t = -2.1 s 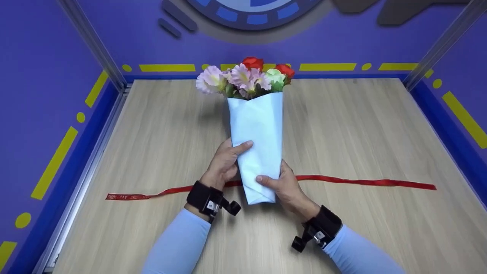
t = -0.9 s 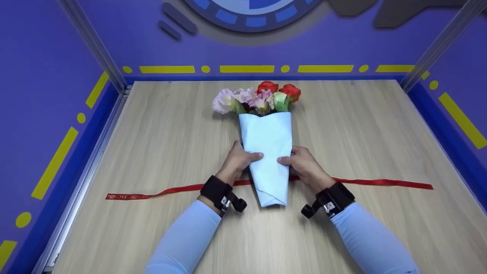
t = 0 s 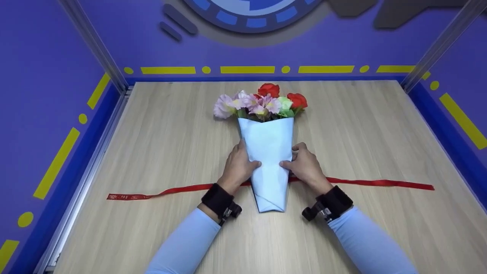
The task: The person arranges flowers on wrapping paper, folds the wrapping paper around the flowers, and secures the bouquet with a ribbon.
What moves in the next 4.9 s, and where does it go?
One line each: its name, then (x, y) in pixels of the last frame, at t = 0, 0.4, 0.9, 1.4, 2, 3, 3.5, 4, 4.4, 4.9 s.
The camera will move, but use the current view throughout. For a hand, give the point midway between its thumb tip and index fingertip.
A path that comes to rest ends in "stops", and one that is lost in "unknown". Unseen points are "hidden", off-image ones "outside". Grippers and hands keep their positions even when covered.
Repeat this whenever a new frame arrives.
red ribbon: (270, 180) (270, 180) (270, 180) (270, 181) (270, 179) (269, 177) (270, 177) (270, 176) (281, 148) (276, 151)
left hand: (252, 152) (252, 154) (244, 169) (213, 186) (205, 173) (216, 147) (233, 137) (268, 139) (289, 150) (291, 157)
right hand: (290, 159) (289, 161) (294, 163) (309, 174) (323, 176) (327, 155) (325, 143) (315, 132) (302, 129) (270, 130)

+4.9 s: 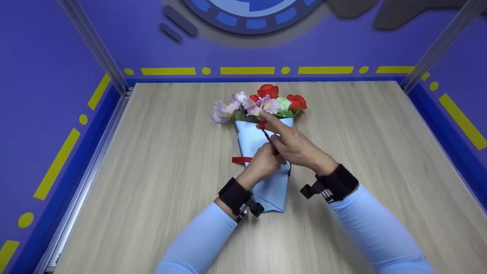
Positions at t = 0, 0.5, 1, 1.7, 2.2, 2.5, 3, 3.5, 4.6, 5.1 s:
red ribbon: (275, 151) (280, 157) (278, 161) (277, 163) (277, 164) (274, 164) (273, 164) (269, 161) (268, 173) (268, 173)
left hand: (290, 157) (287, 153) (282, 149) (274, 146) (278, 159) (278, 160) (264, 160) (244, 160) (217, 177) (209, 175)
right hand: (269, 130) (271, 136) (274, 148) (280, 155) (280, 156) (282, 157) (284, 159) (297, 165) (329, 178) (335, 179)

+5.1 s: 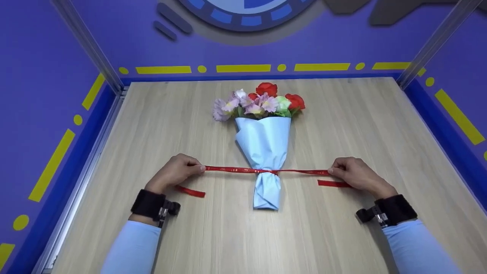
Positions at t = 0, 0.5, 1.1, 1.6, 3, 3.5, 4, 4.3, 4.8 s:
left hand: (208, 173) (218, 176) (247, 173) (241, 176) (237, 160) (256, 158) (259, 162) stops
right hand: (334, 175) (321, 166) (296, 173) (302, 174) (323, 165) (326, 156) (310, 125) (272, 123) (238, 127)

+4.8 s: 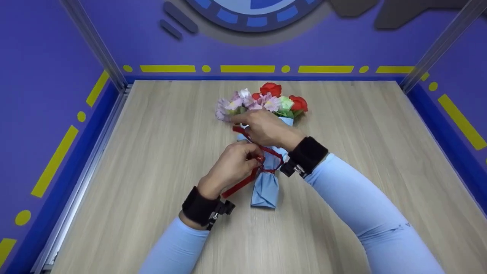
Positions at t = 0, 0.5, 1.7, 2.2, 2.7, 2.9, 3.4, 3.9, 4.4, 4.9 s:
left hand: (263, 164) (260, 159) (264, 167) (262, 168) (250, 163) (248, 157) (226, 170) (252, 180) (249, 161) (266, 160)
right hand: (242, 127) (258, 150) (269, 173) (270, 173) (275, 171) (276, 170) (277, 170) (277, 170) (276, 160) (274, 152)

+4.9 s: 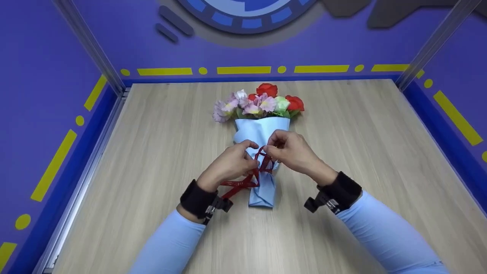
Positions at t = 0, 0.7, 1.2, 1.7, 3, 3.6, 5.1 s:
right hand: (270, 152) (267, 152) (270, 170) (285, 168) (276, 167) stops

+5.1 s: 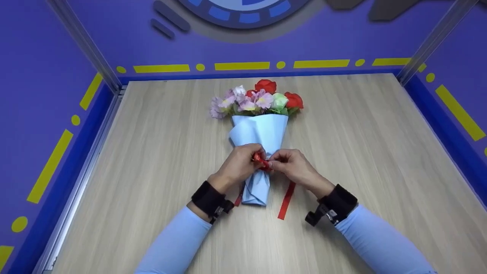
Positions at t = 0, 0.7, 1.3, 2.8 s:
left hand: (266, 163) (253, 166) (244, 172) unknown
right hand: (271, 166) (287, 163) (294, 167) unknown

